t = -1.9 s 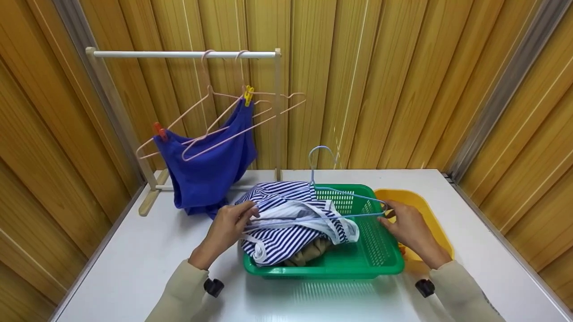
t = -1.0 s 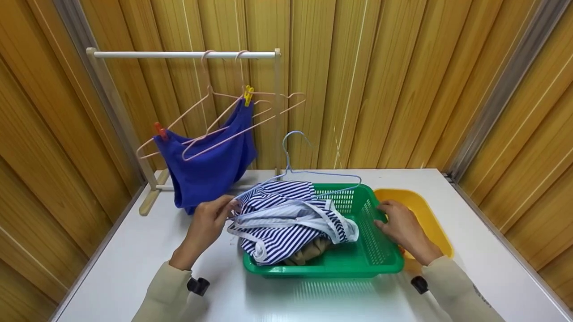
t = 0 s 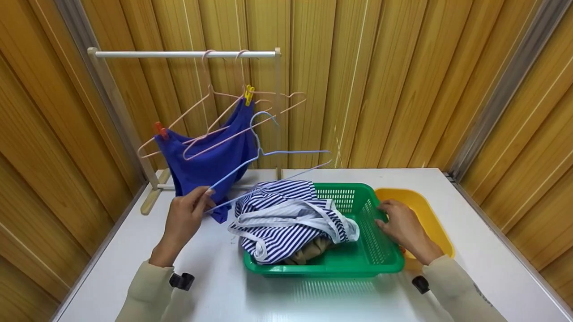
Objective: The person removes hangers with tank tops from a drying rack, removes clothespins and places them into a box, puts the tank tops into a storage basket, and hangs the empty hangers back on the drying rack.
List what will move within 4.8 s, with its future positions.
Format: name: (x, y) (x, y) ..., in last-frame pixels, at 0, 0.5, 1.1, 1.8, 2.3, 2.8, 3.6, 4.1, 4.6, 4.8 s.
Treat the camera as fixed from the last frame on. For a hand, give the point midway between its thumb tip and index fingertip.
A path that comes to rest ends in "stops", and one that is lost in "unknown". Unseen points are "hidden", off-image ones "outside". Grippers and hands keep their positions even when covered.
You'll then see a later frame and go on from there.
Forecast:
light blue wire hanger: (265, 166) (247, 155) (225, 147) (207, 140) (216, 134) (231, 117) (250, 97) (252, 108) stops
left hand: (217, 197) (198, 190) (183, 186) (167, 184) (175, 171) (188, 151) (213, 129) (222, 133) (216, 140) (211, 147)

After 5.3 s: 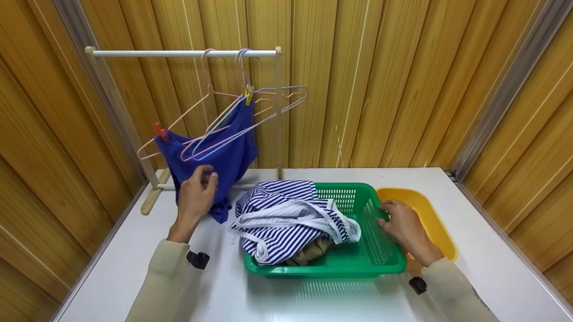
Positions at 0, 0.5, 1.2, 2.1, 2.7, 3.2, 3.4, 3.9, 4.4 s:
navy and white striped tank top: (290, 220) (290, 220) (290, 220) (292, 219) (293, 213) (299, 221) (299, 225) stops
left hand: (220, 174) (242, 196) (254, 208) (256, 205) (269, 177) (296, 189) (302, 202) (308, 235) (284, 209)

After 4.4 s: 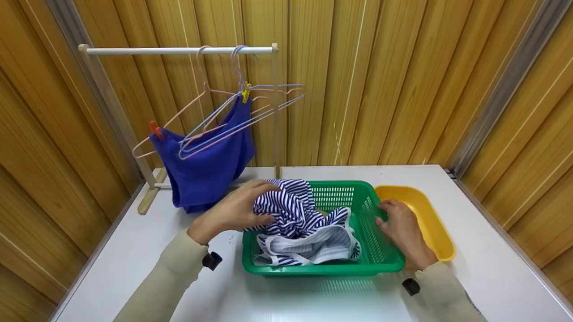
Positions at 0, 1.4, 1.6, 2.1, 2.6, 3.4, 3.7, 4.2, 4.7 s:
left hand: (282, 208) (275, 187) (290, 190) (295, 216) (275, 214) (241, 185) (220, 168) (179, 143) (160, 136)

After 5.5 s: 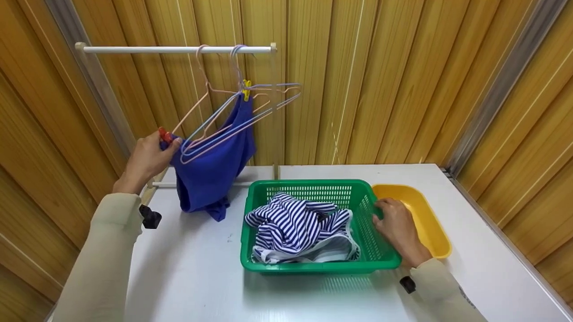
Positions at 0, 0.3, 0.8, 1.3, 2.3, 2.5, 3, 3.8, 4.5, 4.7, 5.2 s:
pink wire hanger: (211, 109) (211, 108) (209, 105) (207, 101) (206, 125) (205, 129) (197, 137) (197, 160) (193, 174) (193, 178) (193, 185)
royal blue tank top: (213, 165) (214, 165) (213, 164) (215, 163) (215, 176) (216, 179) (214, 184) (209, 195) (207, 204) (206, 207) (203, 210)
red clothespin: (166, 135) (166, 135) (164, 134) (160, 136) (163, 158) (164, 164) (156, 174) (151, 195) (144, 211) (142, 216) (139, 225)
yellow clothespin: (246, 89) (247, 89) (245, 84) (241, 76) (239, 99) (238, 104) (228, 109) (229, 128) (226, 142) (227, 147) (230, 156)
left hand: (178, 147) (180, 146) (178, 146) (175, 146) (177, 168) (177, 174) (171, 181) (165, 204) (158, 222) (156, 227) (154, 234)

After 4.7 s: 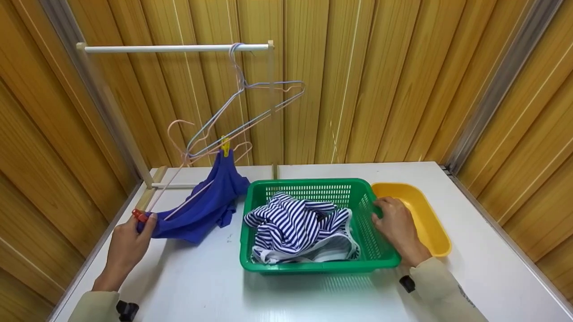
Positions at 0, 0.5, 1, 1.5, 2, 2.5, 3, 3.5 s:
pink wire hanger: (191, 177) (191, 184) (196, 190) (200, 184) (215, 168) (235, 150) (258, 126) (272, 122)
royal blue tank top: (204, 207) (202, 210) (202, 213) (203, 209) (216, 202) (235, 191) (257, 172) (267, 168)
red clothespin: (140, 216) (136, 225) (139, 230) (141, 224) (155, 208) (172, 189) (190, 165) (201, 159)
yellow clothespin: (226, 146) (228, 155) (235, 161) (241, 148) (258, 133) (282, 117) (311, 90) (328, 84)
left hand: (155, 227) (152, 234) (153, 238) (158, 229) (171, 213) (189, 194) (208, 171) (217, 167)

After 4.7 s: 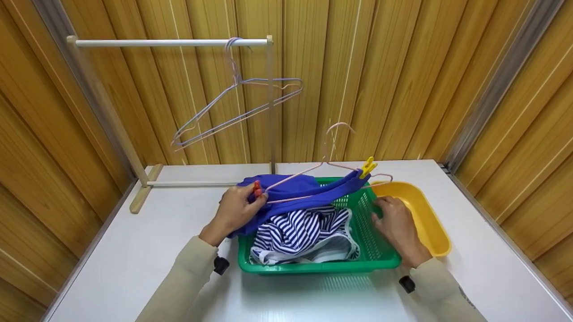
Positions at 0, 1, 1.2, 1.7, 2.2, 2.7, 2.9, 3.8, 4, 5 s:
yellow clothespin: hidden (363, 179) (364, 179) (366, 180) (366, 180) (366, 180) (367, 181) (369, 183) (369, 185) (388, 176)

